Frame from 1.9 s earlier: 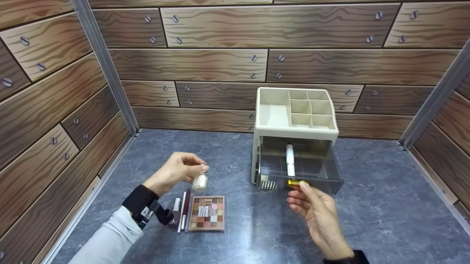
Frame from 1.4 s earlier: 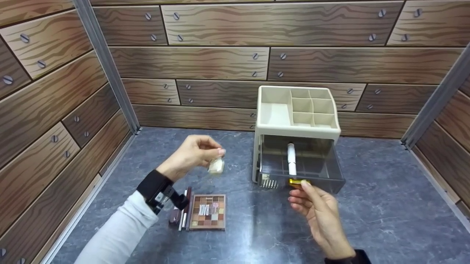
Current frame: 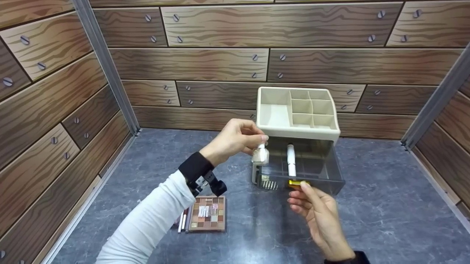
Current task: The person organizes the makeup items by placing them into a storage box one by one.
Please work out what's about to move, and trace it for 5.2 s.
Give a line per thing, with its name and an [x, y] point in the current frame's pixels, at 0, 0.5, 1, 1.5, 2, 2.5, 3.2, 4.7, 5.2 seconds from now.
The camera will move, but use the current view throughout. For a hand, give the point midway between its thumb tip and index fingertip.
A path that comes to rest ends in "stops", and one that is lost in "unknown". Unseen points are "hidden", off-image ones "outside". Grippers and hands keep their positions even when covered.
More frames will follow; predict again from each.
cream nail polish bottle: [261, 155] [269, 155] [275, 160] [277, 167] [273, 167] [277, 169] stops
left hand: [271, 144] [280, 144] [286, 150] [286, 157] [284, 157] [285, 147] [246, 149] [189, 203] [185, 209]

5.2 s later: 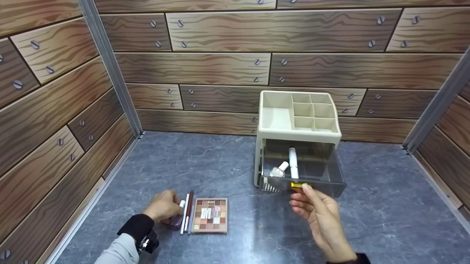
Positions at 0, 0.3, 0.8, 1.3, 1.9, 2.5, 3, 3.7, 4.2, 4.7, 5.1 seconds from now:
purple nail polish bottle: [176, 218] [176, 217] [175, 216] [176, 206] [186, 188] [208, 171] [235, 160] [257, 157] [277, 156] [287, 156] [294, 164]
left hand: [188, 211] [188, 212] [186, 211] [188, 199] [199, 179] [219, 161] [245, 150] [265, 146] [281, 144] [289, 144] [298, 150]

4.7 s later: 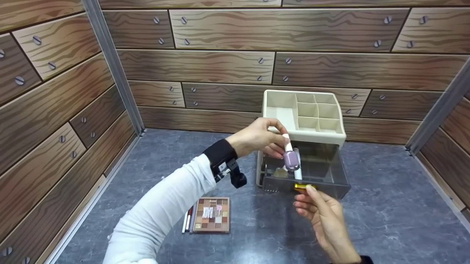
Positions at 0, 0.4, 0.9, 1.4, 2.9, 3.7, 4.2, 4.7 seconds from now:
purple nail polish bottle: [291, 157] [299, 163] [307, 165] [318, 168] [315, 159] stops
left hand: [293, 144] [302, 151] [309, 156] [317, 157] [274, 103] [274, 114] stops

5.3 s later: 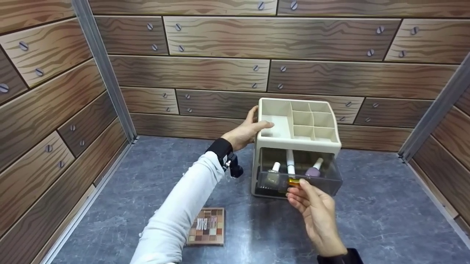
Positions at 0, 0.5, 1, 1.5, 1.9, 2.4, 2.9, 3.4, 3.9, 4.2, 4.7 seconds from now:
smoky clear drawer with gold handle: [298, 172] [298, 169] [296, 164] [296, 160] stops
smoky clear drawer with gold handle: hidden hidden [282, 176] [282, 176] [282, 176] [282, 176] [288, 177] [288, 181] [288, 187] [289, 190] [291, 196]
right hand: [305, 183] [303, 179] [302, 169] [300, 162] [300, 159] [292, 179] [296, 177] [296, 180] [298, 191] [298, 196] [299, 204]

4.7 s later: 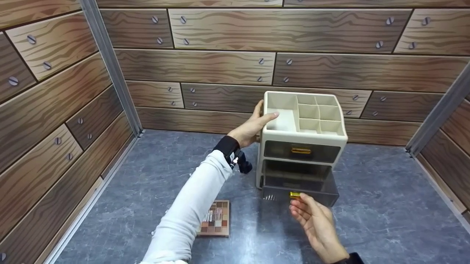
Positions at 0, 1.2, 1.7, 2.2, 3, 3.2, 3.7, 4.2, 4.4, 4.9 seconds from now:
smoky clear drawer with gold handle: [300, 186] [299, 193] [297, 194] [300, 199] [303, 199] [304, 200] [309, 200] stops
left hand: [274, 111] [274, 111] [247, 115] [222, 151] [195, 203] [193, 208] [190, 211] [190, 210] [191, 211] [190, 207]
right hand: [304, 197] [305, 208] stops

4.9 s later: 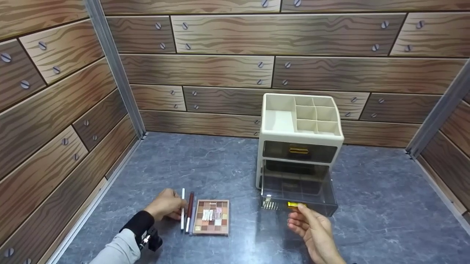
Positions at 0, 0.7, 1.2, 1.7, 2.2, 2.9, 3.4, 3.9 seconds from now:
white makeup pencil: [183, 209] [191, 191] [204, 182] [226, 181] [240, 179] [258, 182] [266, 179] [276, 178]
left hand: [191, 206] [199, 189] [212, 180] [236, 179] [249, 177] [267, 180] [274, 178] [285, 178]

